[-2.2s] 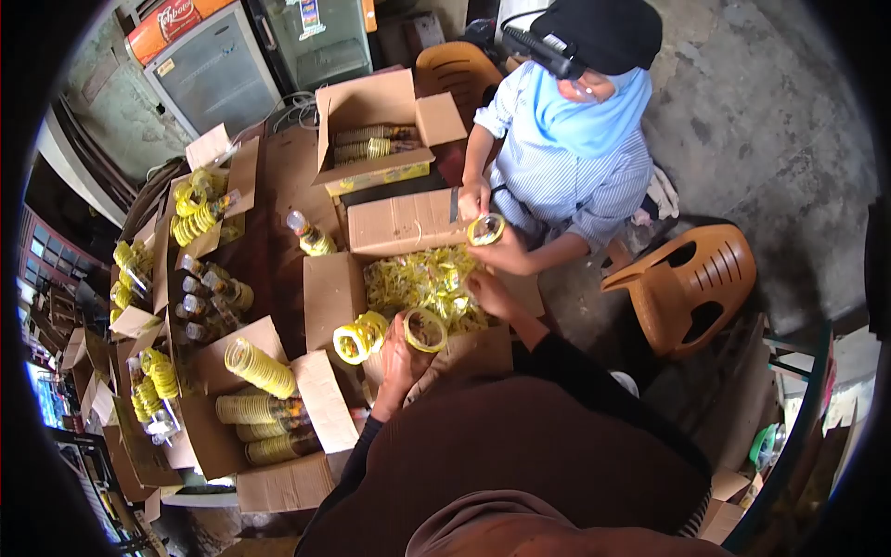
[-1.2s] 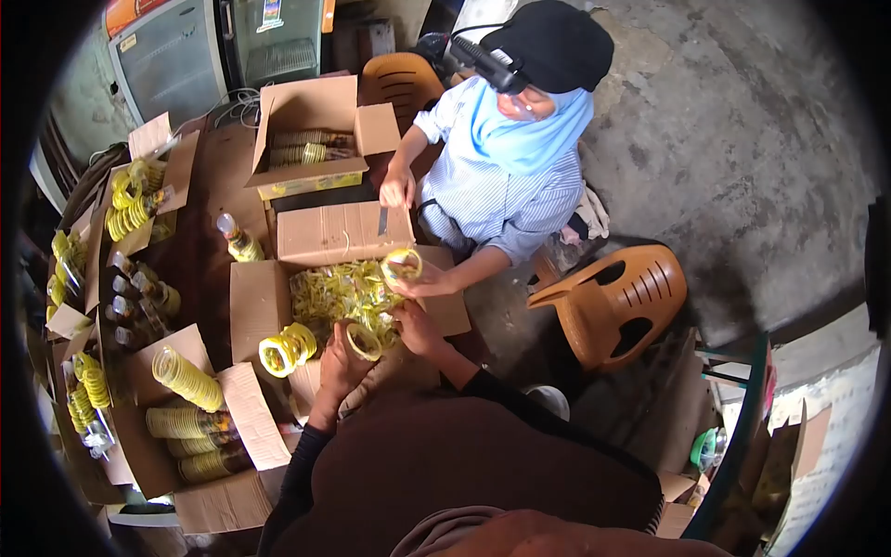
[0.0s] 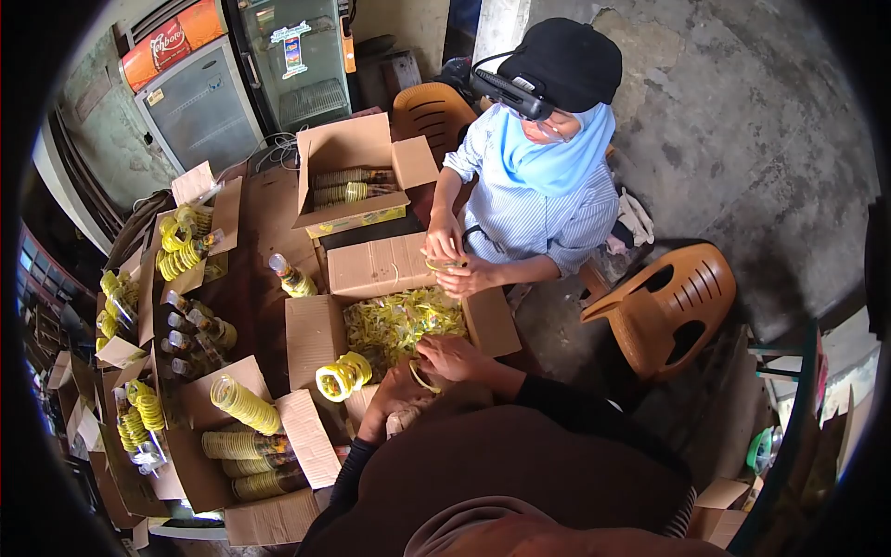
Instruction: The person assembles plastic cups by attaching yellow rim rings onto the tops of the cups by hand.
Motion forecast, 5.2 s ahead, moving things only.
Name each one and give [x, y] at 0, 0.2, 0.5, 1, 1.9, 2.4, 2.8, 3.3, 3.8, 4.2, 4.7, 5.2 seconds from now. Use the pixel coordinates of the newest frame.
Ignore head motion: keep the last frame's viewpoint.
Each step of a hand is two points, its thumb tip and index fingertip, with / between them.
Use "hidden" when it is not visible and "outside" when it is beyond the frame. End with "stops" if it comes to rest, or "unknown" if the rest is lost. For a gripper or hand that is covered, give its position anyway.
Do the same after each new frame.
clear plastic cup with yellow rim: [425, 376] [422, 375] [417, 368] [423, 376] [412, 370] [396, 369] [393, 370] [405, 371] [402, 367] [402, 365] [420, 355] [419, 365]
left hand: [429, 390]/[416, 357] [429, 390]/[418, 357] [423, 388]/[416, 350] [428, 394]/[425, 363] [425, 383]/[403, 346] [410, 377]/[388, 350] [411, 377]/[389, 355] [422, 381]/[397, 352] [421, 377]/[395, 348] [422, 374]/[398, 348] [442, 369]/[425, 341] [436, 370]/[422, 347]
right hand: [421, 360]/[425, 347] [424, 367]/[424, 351] [421, 348]/[426, 342] [415, 366]/[417, 353] [441, 338]/[449, 334] [459, 335]/[457, 330] [505, 367]/[506, 364] [502, 371]/[500, 366] [501, 370]/[499, 364] [505, 367]/[505, 363] [461, 360]/[461, 348] [449, 367]/[445, 359]

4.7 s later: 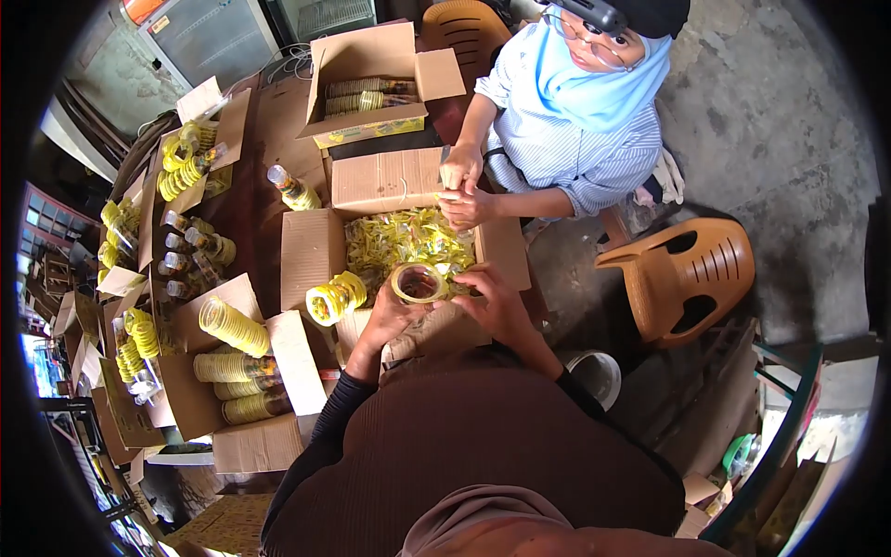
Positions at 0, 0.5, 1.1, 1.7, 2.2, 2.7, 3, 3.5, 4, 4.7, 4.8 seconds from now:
clear plastic cup with yellow rim: [416, 284] [414, 296] [420, 303] [419, 302] [420, 306] [387, 306] [377, 314] [417, 330] [488, 365] [512, 406] [513, 409]
left hand: [438, 303]/[424, 269] [432, 304]/[421, 275] [434, 314]/[425, 285] [438, 320]/[424, 283] [435, 323]/[418, 272] [411, 313]/[382, 276] [405, 324]/[362, 285] [445, 340]/[406, 307] [510, 385]/[488, 339] [529, 422]/[503, 386] [530, 421]/[504, 387]
right hand: [461, 295]/[463, 282] [447, 302]/[443, 292] [452, 313]/[449, 307] [451, 307]/[453, 305] [463, 289]/[464, 286] [459, 290]/[448, 281] [443, 304]/[436, 289] [459, 311]/[454, 298] [511, 352]/[509, 346] [525, 390]/[530, 385] [526, 393]/[531, 388]

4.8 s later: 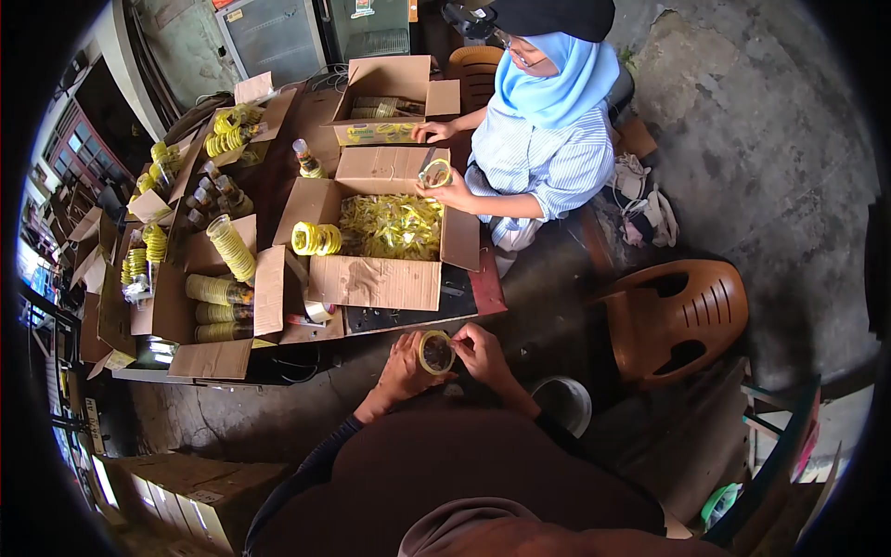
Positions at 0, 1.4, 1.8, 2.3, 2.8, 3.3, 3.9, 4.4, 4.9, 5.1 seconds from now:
clear plastic cup with yellow rim: [436, 354] [296, 295] [302, 288] [327, 270] [345, 250] [362, 255] [371, 236] [360, 236] [370, 232] [376, 235]
small metal blade: hidden [334, 298] hidden hidden hidden [448, 293] [422, 262] [392, 225] stops
left hand: [452, 373]/[429, 329] [311, 306]/[294, 277] [317, 300]/[307, 273] [343, 281]/[329, 257] [354, 255]/[333, 230] [366, 255]/[350, 241] [373, 247]/[370, 243] [357, 237]/[354, 232] [368, 233]/[365, 231] [374, 237]/[371, 234]
right hand: [451, 339]/[457, 337] [342, 300]/[348, 298] [409, 296]/[413, 292] [462, 294]/[466, 290] [454, 293]/[460, 287] [453, 290]/[457, 289] [501, 295]/[502, 290] [404, 236]/[405, 229] [398, 241]/[397, 231] [400, 242]/[399, 231]

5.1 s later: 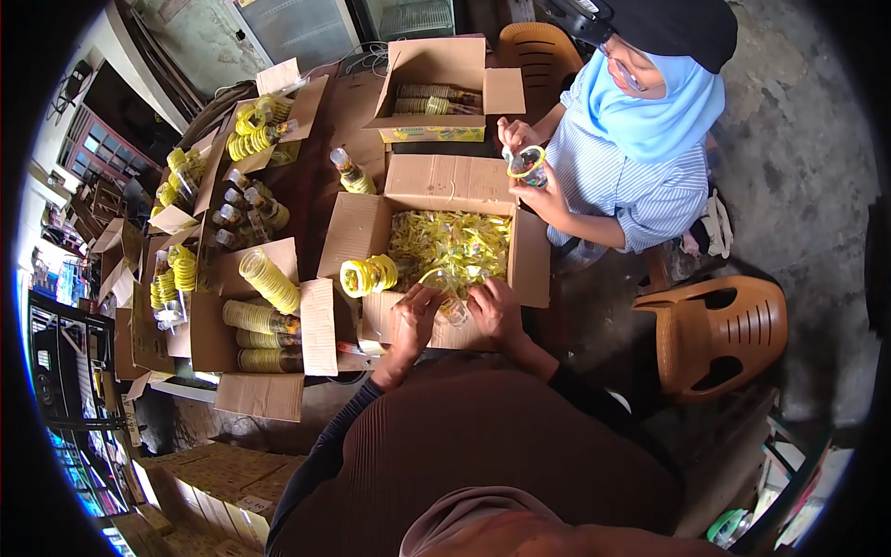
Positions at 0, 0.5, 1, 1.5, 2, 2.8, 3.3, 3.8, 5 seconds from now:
clear plastic cup with yellow rim: [444, 291] [444, 291] [444, 296] [435, 297] [451, 306] [438, 319] [439, 326] [431, 313] [441, 304]
small metal blade: [461, 280] [479, 280] [465, 285] [460, 285] [481, 295] [520, 321] hidden hidden hidden
left hand: [442, 294]/[438, 289] [446, 296]/[443, 291] [443, 302]/[439, 296] [432, 308]/[429, 299] [450, 322]/[448, 314] [443, 334]/[419, 300] [444, 340]/[423, 302] [440, 328]/[422, 284] [454, 314]/[425, 281]
right hand: [471, 296]/[471, 286] [487, 284]/[487, 279] [477, 294]/[477, 288] [469, 299]/[470, 291] [492, 304]/[495, 299] [525, 324]/[529, 313] [454, 310]/[455, 295] [444, 293]/[447, 291] [466, 299]/[470, 303]

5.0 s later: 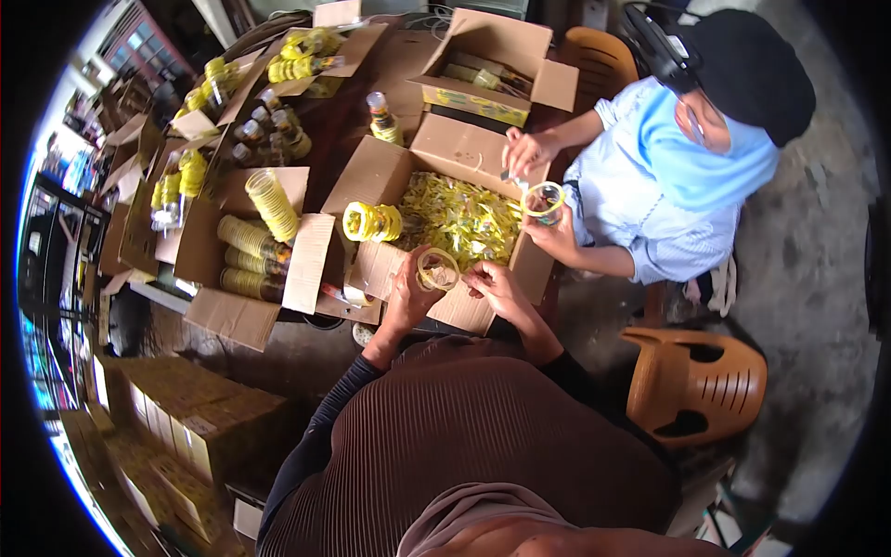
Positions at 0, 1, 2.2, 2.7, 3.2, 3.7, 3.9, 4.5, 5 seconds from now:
clear plastic cup with yellow rim: [437, 270] [440, 270] [438, 271] [419, 271] [426, 283] [415, 272] [413, 279] [425, 282] [413, 288]
left hand: [447, 283]/[428, 243] [451, 282]/[436, 247] [445, 283]/[426, 246] [436, 284]/[412, 248] [440, 298]/[421, 250] [434, 288]/[415, 239] [431, 287]/[412, 243] [437, 297]/[425, 249] [430, 301]/[406, 260]
right hand: [463, 273]/[467, 278] [456, 278]/[461, 276] [455, 283]/[457, 283] [457, 296]/[455, 294] [452, 269]/[449, 270] [440, 272]/[444, 262] [447, 269]/[447, 264] [462, 278]/[457, 267] [466, 277]/[461, 270]

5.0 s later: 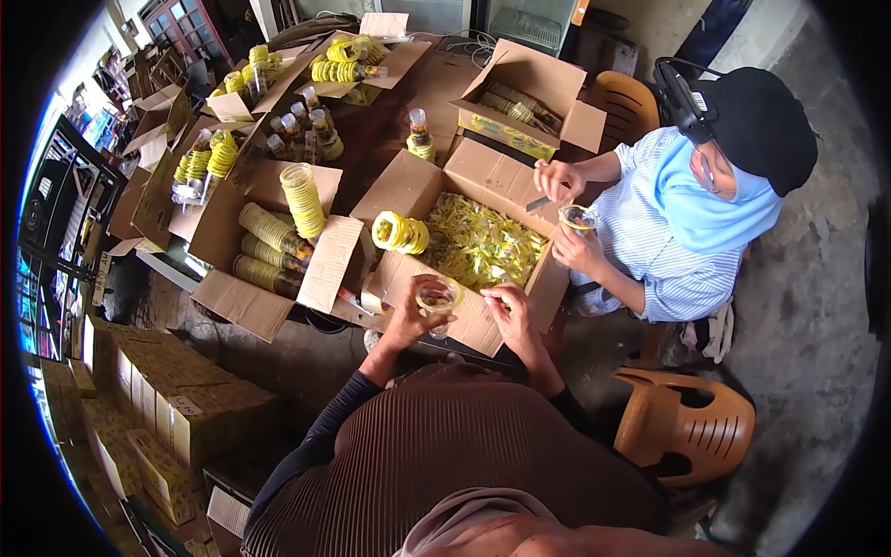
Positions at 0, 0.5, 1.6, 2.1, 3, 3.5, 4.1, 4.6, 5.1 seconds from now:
clear plastic cup with yellow rim: [437, 301] [346, 234] [381, 245] [406, 258] [444, 284] [473, 279] [468, 272] [472, 271] [456, 279]
small metal blade: hidden hidden [519, 338] [516, 336] hidden hidden hidden hidden [497, 275]
left hand: [452, 315]/[434, 273] [356, 238]/[334, 206] [385, 267]/[384, 214] [411, 278]/[405, 229] [458, 299]/[435, 250] [487, 293]/[465, 256] [486, 284]/[455, 252] [489, 282]/[458, 252] [475, 288]/[445, 260]
right hand: [489, 296]/[486, 289] [490, 294]/[495, 282] [528, 344]/[536, 342] [522, 337]/[527, 332] [530, 350]/[534, 345] [528, 311]/[529, 303] [508, 291]/[508, 283] [507, 292]/[510, 286] [503, 288]/[501, 283]

